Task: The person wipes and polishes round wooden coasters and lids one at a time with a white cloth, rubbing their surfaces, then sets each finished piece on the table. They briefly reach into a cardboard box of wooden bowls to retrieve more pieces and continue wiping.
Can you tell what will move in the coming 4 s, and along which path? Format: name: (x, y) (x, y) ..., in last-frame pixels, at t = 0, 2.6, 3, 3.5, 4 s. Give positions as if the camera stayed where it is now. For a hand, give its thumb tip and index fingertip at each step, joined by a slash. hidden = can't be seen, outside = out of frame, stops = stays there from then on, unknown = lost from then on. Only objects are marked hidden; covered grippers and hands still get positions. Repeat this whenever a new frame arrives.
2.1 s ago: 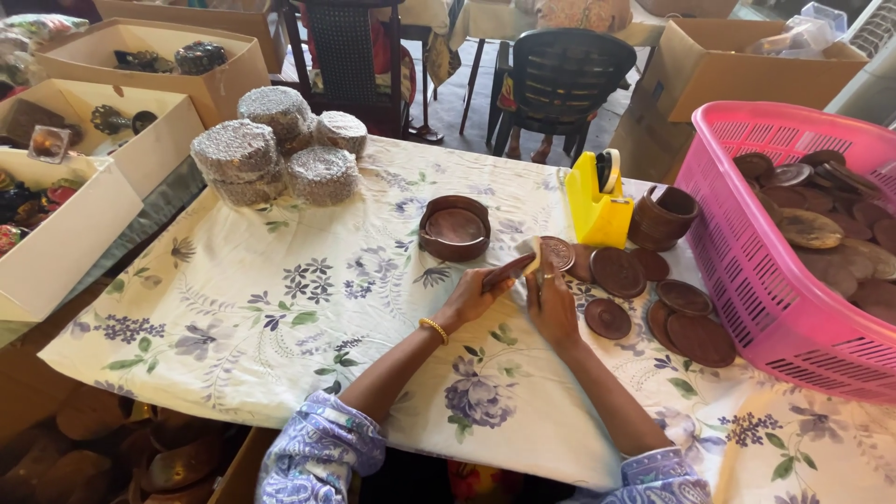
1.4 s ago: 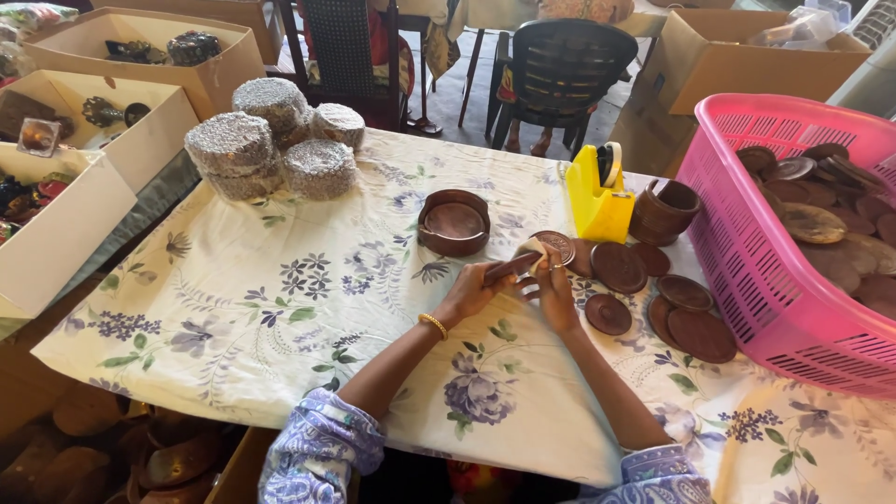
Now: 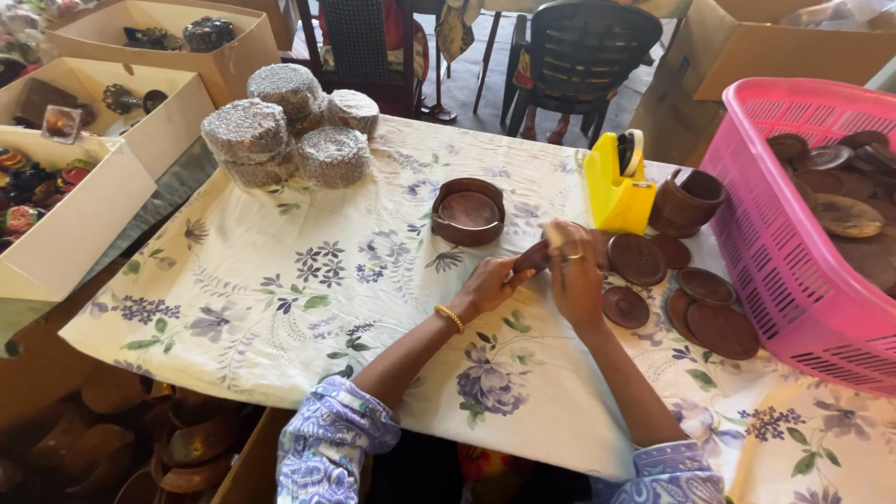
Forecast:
round dark wooden coaster: (533, 258) (529, 239) stops
small white cloth: (556, 237) (533, 254) (526, 259) (531, 259) (535, 261)
left hand: (533, 271)/(530, 268) (173, 435)/(104, 437) (93, 403)/(87, 414) (252, 423)/(249, 395) (133, 391)/(134, 384)
right hand: (550, 252)/(549, 223) (547, 263)/(536, 252) (542, 267)/(532, 263) (543, 272)/(536, 261) (546, 275)/(535, 258)

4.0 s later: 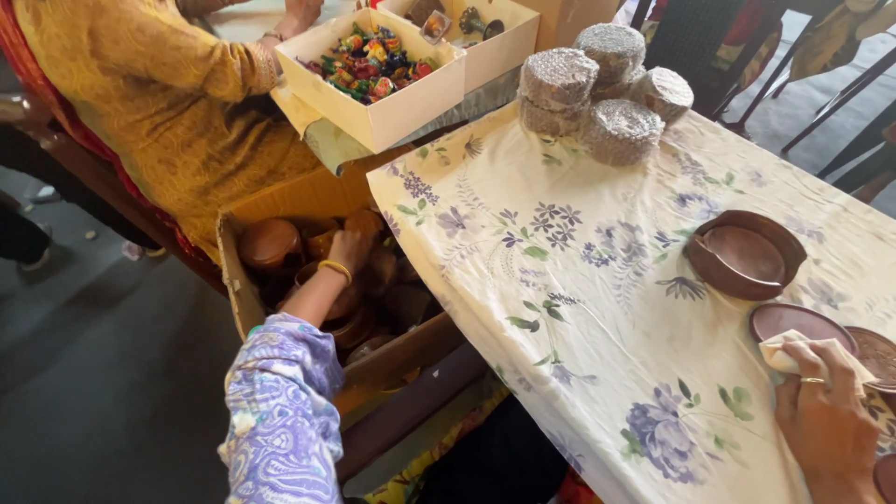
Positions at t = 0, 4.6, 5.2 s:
round dark wooden coaster: (799, 328) hidden (857, 340)
small white cloth: (792, 353) hidden (895, 345)
left hand: (366, 241)/(368, 236) (690, 297)/(684, 273) (842, 370)/(845, 350)

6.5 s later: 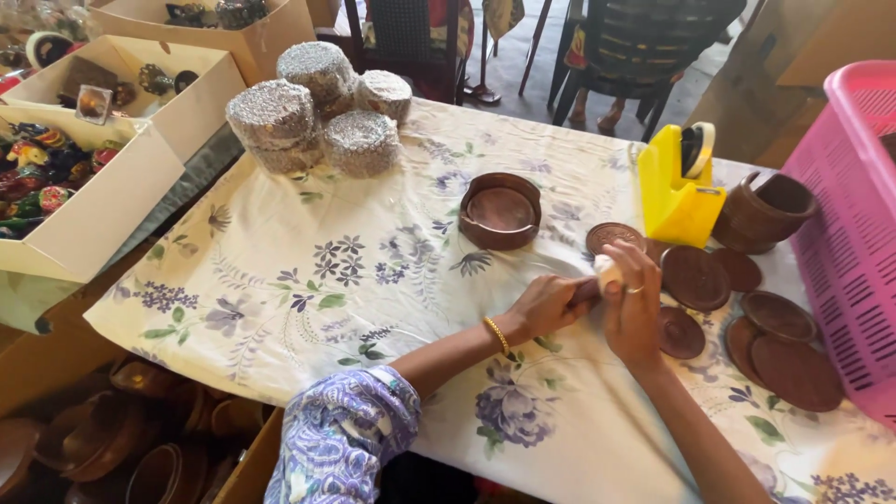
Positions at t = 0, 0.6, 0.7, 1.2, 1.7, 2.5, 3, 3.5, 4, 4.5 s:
round dark wooden coaster: (588, 290) (566, 283) (568, 284) (602, 278) (583, 292) (567, 291) (579, 289) (592, 284) (564, 296) (587, 285)
small white cloth: (606, 272) (568, 279) (576, 272) (626, 269) (603, 275) (574, 282) (602, 268) (627, 278) (580, 283) (616, 269)
left hand: (592, 305)/(598, 285) (570, 296)/(565, 293) (576, 296)/(573, 292) (596, 298)/(597, 285) (584, 303)/(593, 286) (577, 305)/(576, 303) (584, 304)/(576, 298) (590, 305)/(589, 288) (566, 302)/(564, 302) (587, 301)/(594, 274)
right hand: (608, 278)/(609, 250) (568, 288)/(572, 256) (574, 284)/(581, 252) (643, 267)/(634, 251) (589, 286)/(590, 255) (579, 297)/(568, 266) (605, 289)/(608, 252) (619, 278)/(617, 258) (590, 300)/(571, 272) (618, 279)/(619, 256)

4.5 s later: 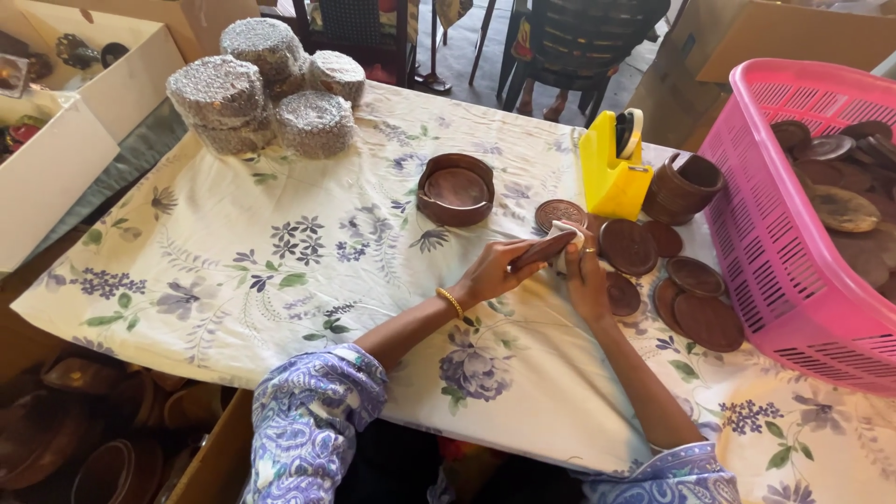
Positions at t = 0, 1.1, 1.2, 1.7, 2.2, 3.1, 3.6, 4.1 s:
round dark wooden coaster: (542, 251) (531, 266) (532, 262) (536, 246) (522, 242) (503, 248) hidden hidden
small white cloth: (567, 235) (556, 245) (527, 259) (560, 235) (545, 234) (523, 214) hidden hidden
left hand: (543, 265)/(548, 240) (542, 277)/(536, 271) (535, 278)/(530, 273) (543, 261)/(543, 269) (495, 226)/(537, 229) (491, 220)/(522, 218) (498, 224)/(528, 228) (501, 229)/(525, 220)
right hand: (570, 244)/(569, 224) (557, 259)/(558, 234) (543, 266)/(534, 243) (553, 260)/(565, 221) (521, 274)/(543, 221) (503, 246)/(501, 215) stops

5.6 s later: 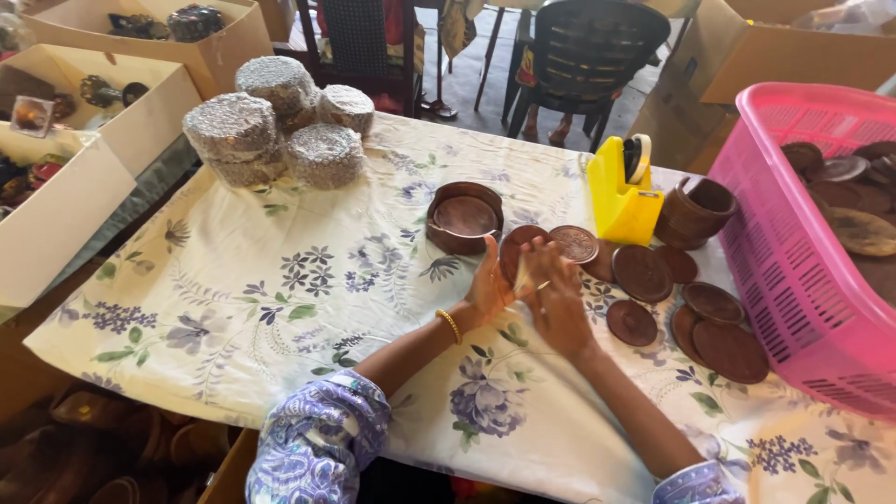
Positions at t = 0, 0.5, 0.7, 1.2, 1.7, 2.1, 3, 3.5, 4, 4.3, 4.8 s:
round dark wooden coaster: (521, 252) (520, 249) (523, 285) (536, 286) (549, 288) (527, 296) (536, 289) (526, 286) (539, 277) (521, 289) (532, 280)
small white cloth: (526, 281) (521, 280) (531, 274) (558, 256) (573, 262) (534, 277) (548, 270) (546, 274) (568, 278) (534, 274) (551, 266)
left hand: (488, 240)/(537, 246) (487, 242)/(526, 243) (510, 255)/(544, 265) (523, 275)/(541, 268) (549, 307)/(559, 278) (535, 302)/(535, 299) (544, 301)/(542, 298) (537, 298)/(539, 294) (548, 300)/(545, 290) (533, 299)/(535, 293) (541, 300)/(540, 291)
right hand: (527, 287)/(530, 248) (521, 288)/(524, 248) (526, 277)/(529, 236) (519, 289)/(515, 249) (579, 269)/(572, 248) (534, 283)/(534, 257) (544, 279)/(547, 251) (540, 287)/(542, 260) (568, 272)/(572, 252) (531, 297)/(524, 267) (550, 275)/(547, 246)

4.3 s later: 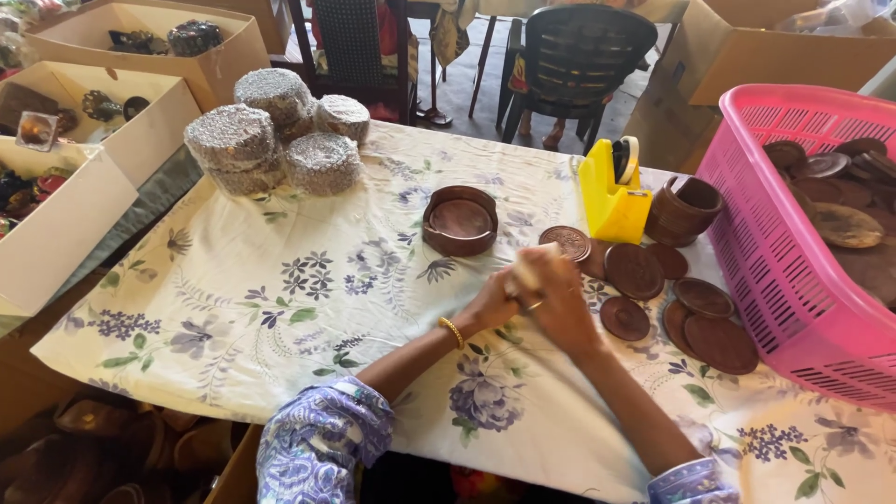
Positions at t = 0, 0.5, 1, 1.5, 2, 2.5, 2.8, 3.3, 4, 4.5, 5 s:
round dark wooden coaster: (515, 286) (526, 276) (520, 255) (515, 275) (521, 267) (523, 263) (526, 269) (536, 277) (539, 283) (511, 289) (531, 274)
small white cloth: (528, 269) (544, 261) (553, 266) (532, 275) (529, 272) (524, 267) (545, 258) (557, 250) (558, 252) (512, 286) (561, 262)
left hand: (527, 295)/(529, 289) (535, 296)/(534, 287) (523, 260)/(501, 225) (484, 247)/(537, 251) (491, 248)/(541, 252) (495, 251)/(525, 265) (503, 249)/(545, 259) (552, 305)/(558, 285) (547, 308)/(547, 292) (524, 294)/(526, 289) (536, 289)/(534, 284)
right hand: (525, 291)/(518, 261) (543, 269)/(539, 241) (546, 271)/(559, 243) (534, 280)/(541, 246) (529, 281)/(532, 247) (529, 283)/(528, 254) (544, 271)/(546, 239) (558, 264)/(559, 231) (557, 265)/(555, 246) (532, 288)/(520, 271) (557, 272)/(563, 250)

